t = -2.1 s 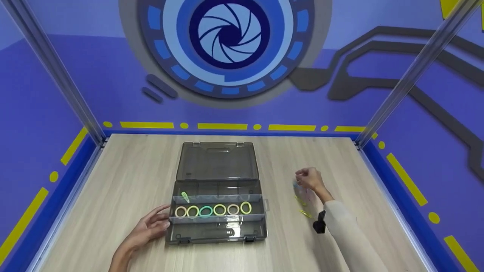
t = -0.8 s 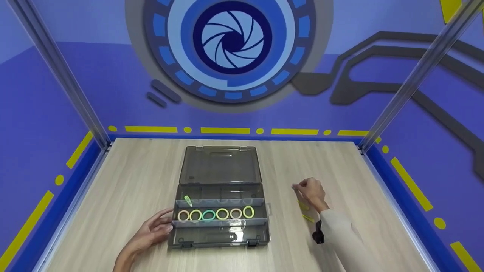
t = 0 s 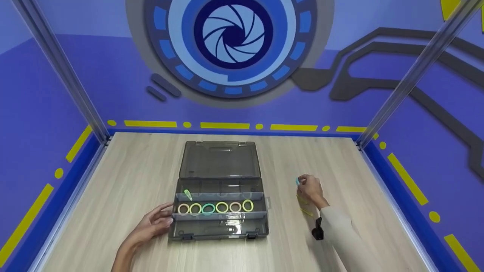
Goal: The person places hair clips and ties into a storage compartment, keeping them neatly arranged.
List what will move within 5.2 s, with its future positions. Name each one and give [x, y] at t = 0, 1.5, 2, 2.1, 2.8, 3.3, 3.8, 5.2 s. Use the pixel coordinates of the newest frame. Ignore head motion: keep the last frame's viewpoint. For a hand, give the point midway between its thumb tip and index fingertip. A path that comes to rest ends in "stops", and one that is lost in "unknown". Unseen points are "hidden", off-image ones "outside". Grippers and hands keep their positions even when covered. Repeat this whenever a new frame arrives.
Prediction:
light blue hair clip: [298, 182] [270, 171] [253, 175] [250, 176] [232, 177] [217, 180] [204, 187] [200, 194]
right hand: [302, 186] [274, 173] [257, 177] [254, 179] [236, 179] [220, 183] [208, 190] [210, 191]

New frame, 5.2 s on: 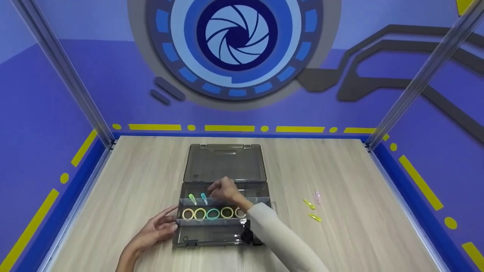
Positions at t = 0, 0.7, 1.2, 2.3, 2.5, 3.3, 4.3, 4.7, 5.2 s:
pink hair clip: [318, 198] [318, 198] [318, 198] [318, 198] [318, 198] [319, 197] [319, 194] [310, 189] [289, 187]
right hand: [215, 195] [230, 190] [242, 188] [310, 190] [319, 191] [319, 199] [322, 196] [312, 190] [291, 188]

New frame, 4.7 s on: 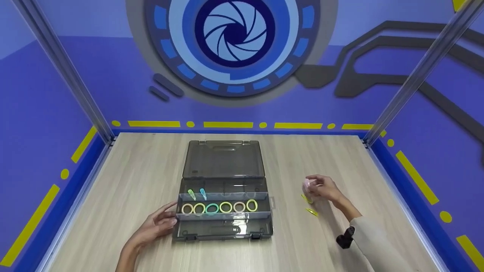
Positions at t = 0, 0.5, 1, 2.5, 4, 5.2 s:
pink hair clip: [307, 184] [286, 181] [263, 181] [217, 187] [216, 193] [216, 193]
right hand: [310, 185] [288, 183] [267, 183] [222, 190] [225, 188] [277, 178]

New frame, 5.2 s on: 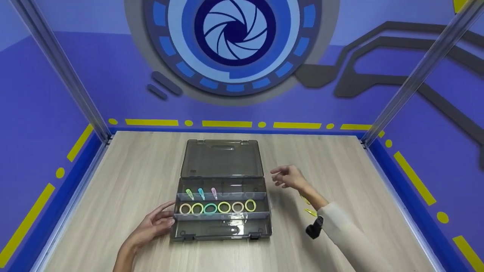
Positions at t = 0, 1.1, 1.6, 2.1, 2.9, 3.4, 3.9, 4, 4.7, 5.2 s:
yellow hair clip: [306, 201] [306, 201] [306, 199] [305, 200] [307, 200] [313, 200] [305, 200] [302, 200] [298, 196] [293, 188]
right hand: [276, 178] [310, 195] [311, 203] [309, 203] [311, 203] [314, 203] [307, 203] [304, 203] [300, 199] [295, 190]

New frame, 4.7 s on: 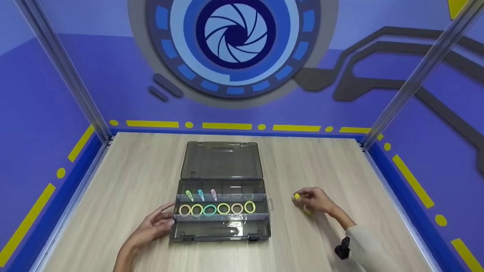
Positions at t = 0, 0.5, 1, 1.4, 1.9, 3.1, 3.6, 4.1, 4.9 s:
yellow hair clip: [297, 197] [292, 190] [281, 183] [267, 179] [251, 179] [229, 189] [228, 192] stops
right hand: [299, 200] [294, 192] [282, 184] [269, 180] [254, 181] [235, 191] [234, 194] [236, 193] [252, 186]

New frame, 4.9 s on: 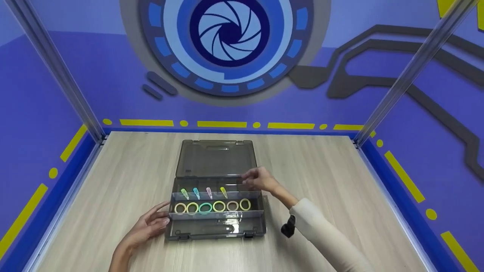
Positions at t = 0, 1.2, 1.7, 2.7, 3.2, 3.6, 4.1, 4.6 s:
right hand: [247, 183] [291, 192] [308, 204] [301, 212] [301, 211] [302, 210] [305, 211] [303, 206]

